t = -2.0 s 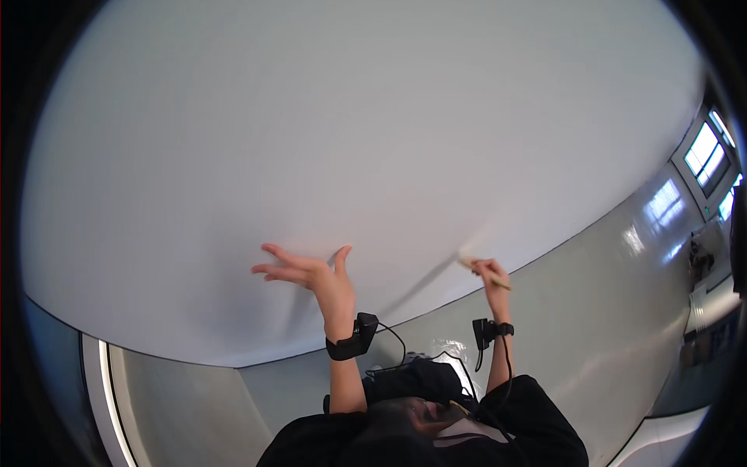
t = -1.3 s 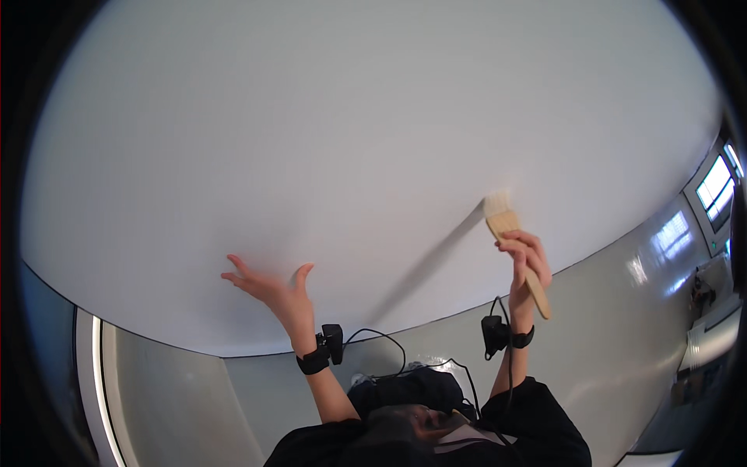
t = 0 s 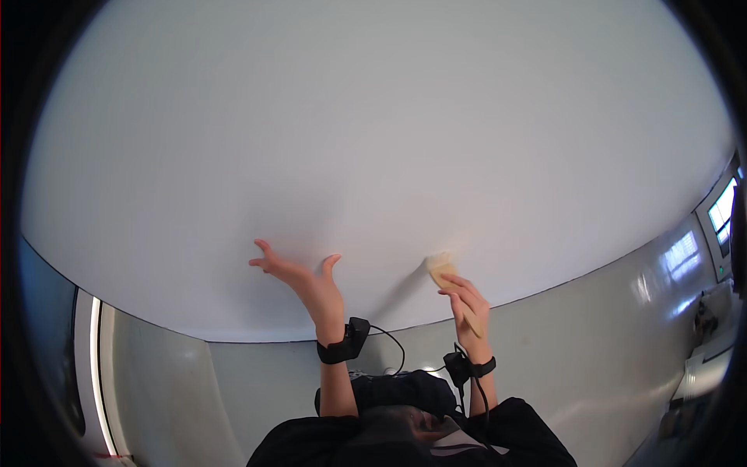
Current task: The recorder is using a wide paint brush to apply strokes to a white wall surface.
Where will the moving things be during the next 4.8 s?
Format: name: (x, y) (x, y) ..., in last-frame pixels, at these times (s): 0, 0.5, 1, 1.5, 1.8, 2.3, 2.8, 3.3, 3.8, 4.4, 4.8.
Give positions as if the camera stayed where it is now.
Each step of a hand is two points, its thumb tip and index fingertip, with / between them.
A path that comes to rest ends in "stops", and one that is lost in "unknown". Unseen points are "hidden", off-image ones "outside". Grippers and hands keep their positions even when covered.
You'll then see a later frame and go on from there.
wide wooden paint brush: (453, 288) (479, 288) (465, 285) (520, 263) (504, 260) (489, 296) (531, 259) (544, 270) (554, 250) (527, 257) (509, 238)
left hand: (332, 249)/(258, 238) (326, 252)/(254, 243) (324, 250)/(252, 239) (324, 250)/(255, 240) (324, 252)/(255, 240) (322, 251)/(256, 238) (311, 243)/(250, 233) (373, 226)/(322, 173) (365, 226)/(311, 178) (368, 237)/(298, 213) (381, 245)/(312, 223)
right hand: (451, 290)/(444, 288) (482, 294)/(472, 297) (469, 290)/(462, 297) (524, 284)/(508, 293) (512, 273)/(501, 287) (495, 292)/(485, 295) (540, 266)/(522, 267) (558, 277)/(546, 273) (563, 256)/(549, 258) (528, 262)/(521, 264) (509, 257)/(502, 247)

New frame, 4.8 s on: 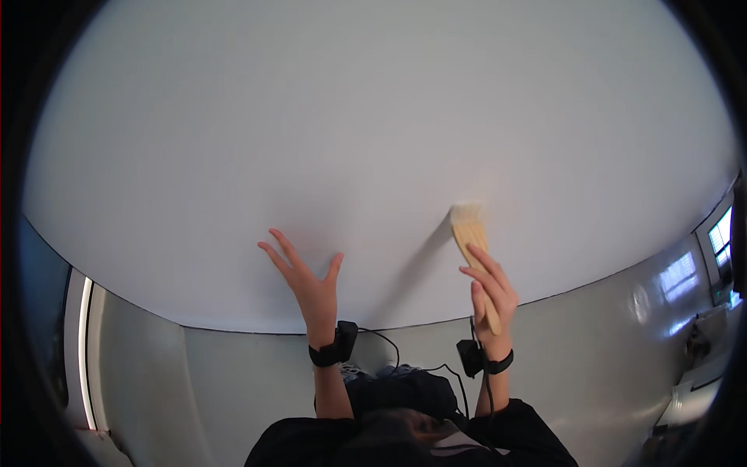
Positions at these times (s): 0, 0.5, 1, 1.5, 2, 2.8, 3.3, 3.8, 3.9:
wide wooden paint brush: (475, 257) (471, 277) (497, 255) (500, 283) (526, 253) (506, 283) (498, 291) (473, 314) (466, 316)
left hand: (343, 251)/(273, 225) (352, 237)/(270, 223) (352, 238)/(270, 224) (347, 239)/(266, 225) (344, 241)/(263, 226) (362, 236)/(280, 220) (419, 264)/(393, 233) (427, 302)/(416, 289) (428, 305)/(418, 293)
right hand: (473, 277)/(467, 266) (480, 288)/(472, 291) (508, 269)/(494, 278) (507, 280)/(494, 286) (538, 271)/(519, 277) (529, 293)/(509, 306) (517, 300)/(499, 315) (477, 340)/(468, 334) (466, 342)/(461, 334)

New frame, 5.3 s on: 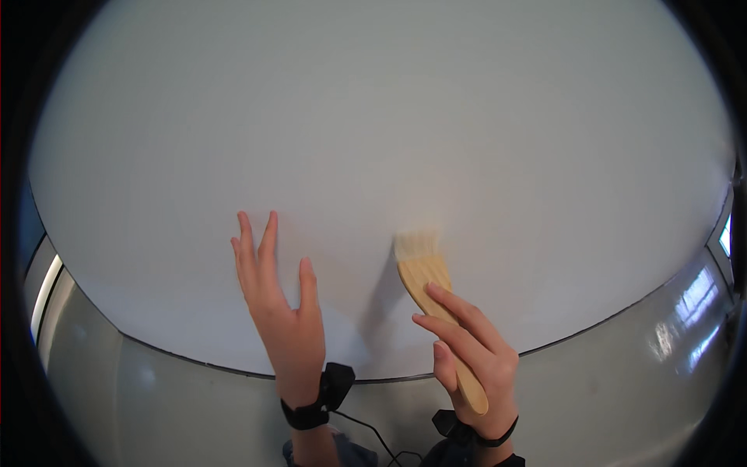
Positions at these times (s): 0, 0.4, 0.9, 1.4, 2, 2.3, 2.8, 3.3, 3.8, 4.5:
wide wooden paint brush: (438, 309) (445, 349) (494, 294) (463, 333) (534, 280) (487, 323) (576, 266) (519, 332) (590, 275) (573, 321)
left hand: (302, 263)/(276, 212) (320, 266)/(287, 214) (313, 259)/(282, 206) (316, 257)/(290, 202) (318, 260)/(283, 204) stops
right hand: (429, 342)/(423, 316) (432, 342)/(438, 347) (505, 324)/(492, 300) (463, 325)/(460, 328) (561, 307)/(539, 309) (501, 302)/(495, 320) (607, 301)/(588, 284) (528, 318)/(523, 330) (607, 297)/(589, 288) (592, 325)/(577, 330)

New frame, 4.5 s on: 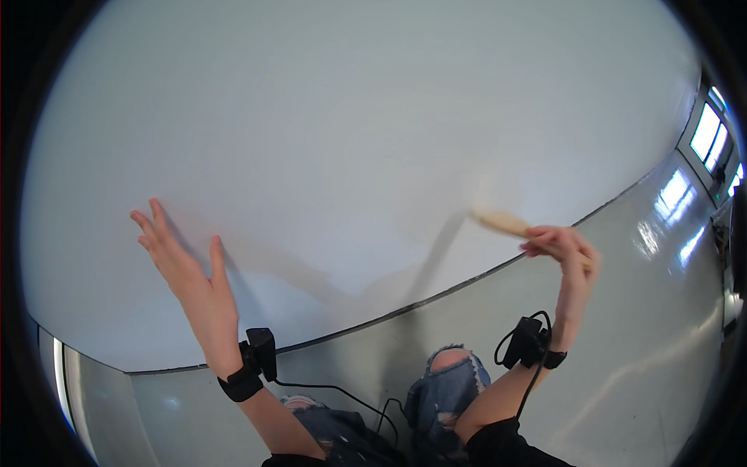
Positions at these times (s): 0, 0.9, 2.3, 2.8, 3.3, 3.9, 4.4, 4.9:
wide wooden paint brush: (525, 231) (509, 248) (361, 240) (375, 292) (323, 270) (337, 313) (339, 307) (367, 276)
left hand: (206, 231)/(154, 193) (212, 234)/(157, 190) (217, 245)/(171, 197) (195, 246)/(163, 209) (197, 257)/(176, 218) (200, 256)/(176, 221) (196, 245)/(163, 218) (200, 242)/(153, 220)
right hand: (550, 233)/(533, 241) (524, 233)/(513, 248) (412, 294)/(393, 280) (365, 289)/(380, 295) (343, 331)/(343, 297) (342, 321)/(347, 323) (339, 315)/(347, 318) (424, 301)/(399, 310)

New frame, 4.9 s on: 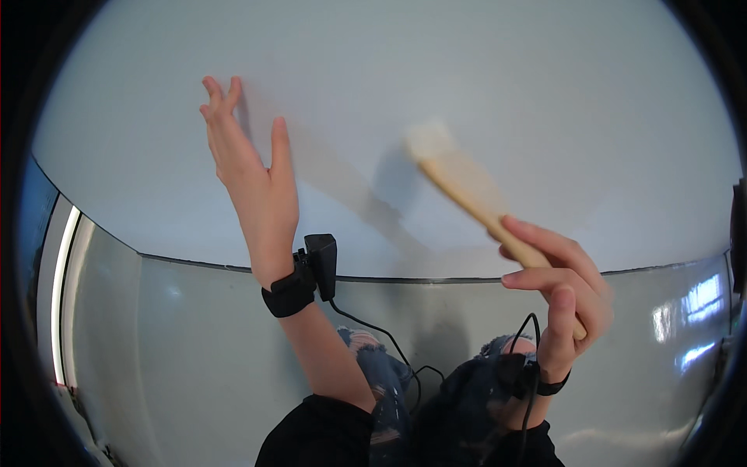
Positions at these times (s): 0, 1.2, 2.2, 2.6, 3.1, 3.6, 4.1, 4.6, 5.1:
wide wooden paint brush: (490, 216) (441, 253) (447, 256) (548, 216) (465, 255) (570, 220) (484, 251) (599, 226) (501, 253)
left hand: (279, 115)/(231, 72) (273, 114)/(227, 77) (266, 120)/(219, 83) (261, 122)/(216, 86) (263, 121)/(218, 87) (262, 120)/(215, 86) (276, 111)/(212, 85) (274, 112)/(203, 89) (275, 114)/(210, 91)
right hand: (545, 268)/(512, 269) (440, 260)/(452, 269) (450, 254)/(456, 261) (569, 284)/(558, 284) (467, 256)/(472, 261) (607, 276)/(577, 281) (485, 244)/(488, 255) (627, 272)/(604, 281) (503, 239)/(503, 254)

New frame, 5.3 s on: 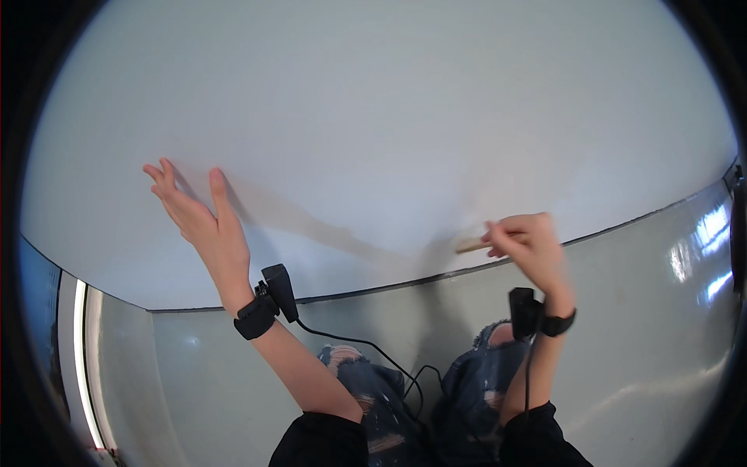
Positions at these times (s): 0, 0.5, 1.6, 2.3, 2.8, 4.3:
wide wooden paint brush: (484, 243) (526, 214) (492, 196) (465, 221) (434, 184) (451, 243)
right hand: (491, 222)/(493, 240) (550, 200)/(536, 215) (500, 239)/(511, 234) (523, 256)/(515, 266) (424, 245)/(444, 238) (464, 215)/(459, 239)

